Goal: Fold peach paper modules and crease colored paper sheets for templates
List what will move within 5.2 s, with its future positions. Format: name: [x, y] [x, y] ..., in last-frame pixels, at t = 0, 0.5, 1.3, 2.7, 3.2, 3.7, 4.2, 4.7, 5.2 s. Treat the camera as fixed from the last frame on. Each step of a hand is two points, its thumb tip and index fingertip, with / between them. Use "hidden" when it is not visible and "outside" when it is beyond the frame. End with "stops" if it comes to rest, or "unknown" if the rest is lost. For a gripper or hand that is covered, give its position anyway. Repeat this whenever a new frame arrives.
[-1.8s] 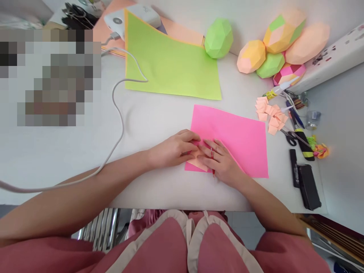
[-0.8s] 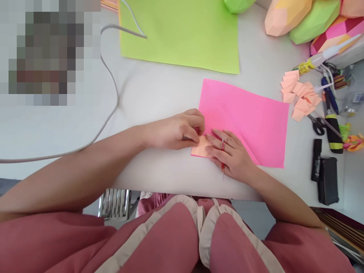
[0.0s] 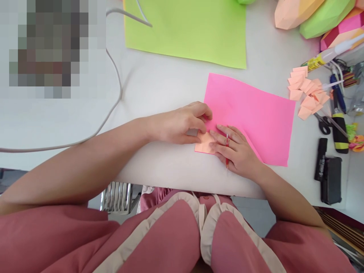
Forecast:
thin red pen refill: [227, 155] [227, 154] [227, 155] [228, 154] [228, 154] [228, 154] [228, 153] [227, 153] [221, 163]
right hand: [217, 150]/[210, 148] [217, 151]/[210, 148] [216, 152]/[209, 149] [217, 151]/[210, 147] [218, 150]/[209, 147] [218, 149]/[210, 147] [218, 148]/[210, 147] [217, 148]/[210, 147] [212, 158]/[203, 160]

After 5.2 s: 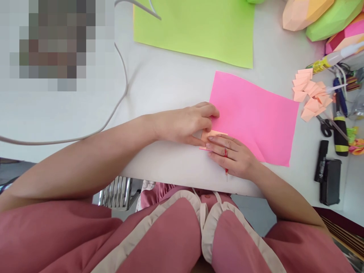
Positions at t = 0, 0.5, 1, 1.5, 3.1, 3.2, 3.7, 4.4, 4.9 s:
thin red pen refill: [226, 162] [227, 162] [227, 162] [226, 162] [243, 169] [243, 169] [260, 164] [249, 169] [250, 169]
left hand: [209, 144]/[204, 137] [208, 145]/[205, 137] [209, 143]/[205, 137] [209, 145]/[205, 136] [212, 144]/[215, 151] [212, 147]/[219, 153] [206, 150]/[220, 152] [198, 151]/[216, 154] [200, 152]/[217, 154]
right hand: [216, 156]/[208, 158] [216, 157]/[208, 158] [215, 157]/[209, 158] [215, 157]/[209, 159] [233, 163]/[226, 165] [233, 164]/[226, 165] [259, 157]/[234, 154] [234, 163]/[238, 165] [234, 162]/[237, 165]

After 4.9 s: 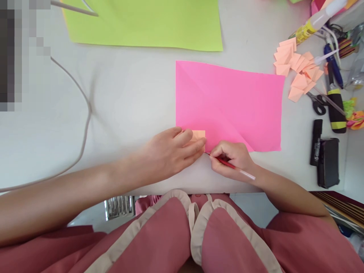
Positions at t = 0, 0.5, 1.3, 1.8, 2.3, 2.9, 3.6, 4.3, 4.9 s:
small creased peach paper rectangle: [195, 140] [195, 140] [195, 140] [200, 140] [212, 136] [222, 139] [219, 139] stops
thin red pen refill: [231, 165] [231, 165] [238, 153] [246, 135] [251, 159] [244, 160] [242, 160] [242, 160] [247, 159]
left hand: [178, 154]/[198, 153] [178, 153]/[200, 155] [181, 151]/[201, 153] [189, 151]/[205, 147] [209, 124]/[216, 123] [214, 143]/[213, 126] [214, 143]/[213, 128] stops
right hand: [214, 160]/[217, 163] [215, 160]/[218, 163] [217, 150]/[223, 151] [232, 128]/[231, 131] [234, 150]/[222, 146] [234, 156]/[222, 154] [230, 160]/[218, 153] [230, 160]/[219, 153] [235, 154]/[224, 150]

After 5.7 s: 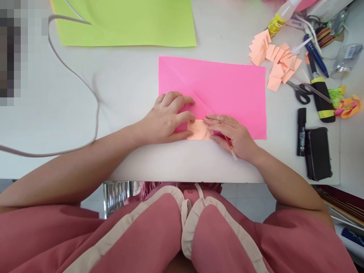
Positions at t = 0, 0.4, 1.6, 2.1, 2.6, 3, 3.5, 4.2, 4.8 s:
left hand: [193, 133]/[192, 122] [193, 132]/[191, 122] [192, 131]/[192, 122] [192, 130]/[192, 121] [192, 130]/[192, 121] [193, 131]/[188, 133] [194, 137]/[196, 142] [194, 133]/[209, 142] [195, 133]/[211, 143]

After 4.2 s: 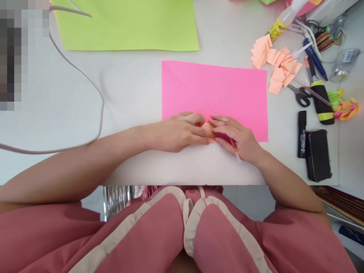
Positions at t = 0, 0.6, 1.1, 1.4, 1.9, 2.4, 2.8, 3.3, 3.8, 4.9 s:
thin red pen refill: [233, 144] [233, 144] [233, 145] [233, 145] [233, 145] [233, 145] [241, 147] [261, 140] [243, 149] [241, 149]
right hand: [216, 138]/[210, 134] [217, 139]/[211, 134] [217, 140]/[209, 133] [217, 140]/[209, 133] [217, 139]/[210, 133] [217, 139]/[210, 134] [223, 139]/[215, 132] [246, 128]/[227, 134] [223, 146]/[231, 148] [223, 147]/[230, 148]

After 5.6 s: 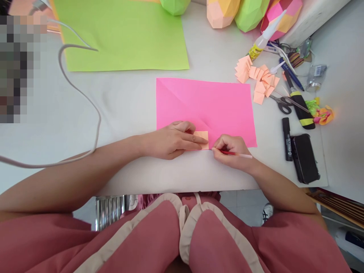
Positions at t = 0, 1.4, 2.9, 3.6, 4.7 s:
pink paper sheet: [206, 112] [206, 112] [206, 112] [203, 115] [284, 68]
small creased peach paper rectangle: [200, 140] [193, 132] [194, 132] [194, 132] [196, 137]
thin red pen refill: [231, 153] [257, 117] [249, 122] [250, 121] hidden
left hand: [189, 147]/[203, 153] [187, 134]/[191, 130] [188, 132]/[197, 131] [194, 143]/[199, 127] [194, 144]/[194, 142]
right hand: [214, 152]/[221, 153] [245, 117]/[251, 106] [240, 119]/[246, 107] [239, 120]/[246, 108] [302, 111]/[307, 120]

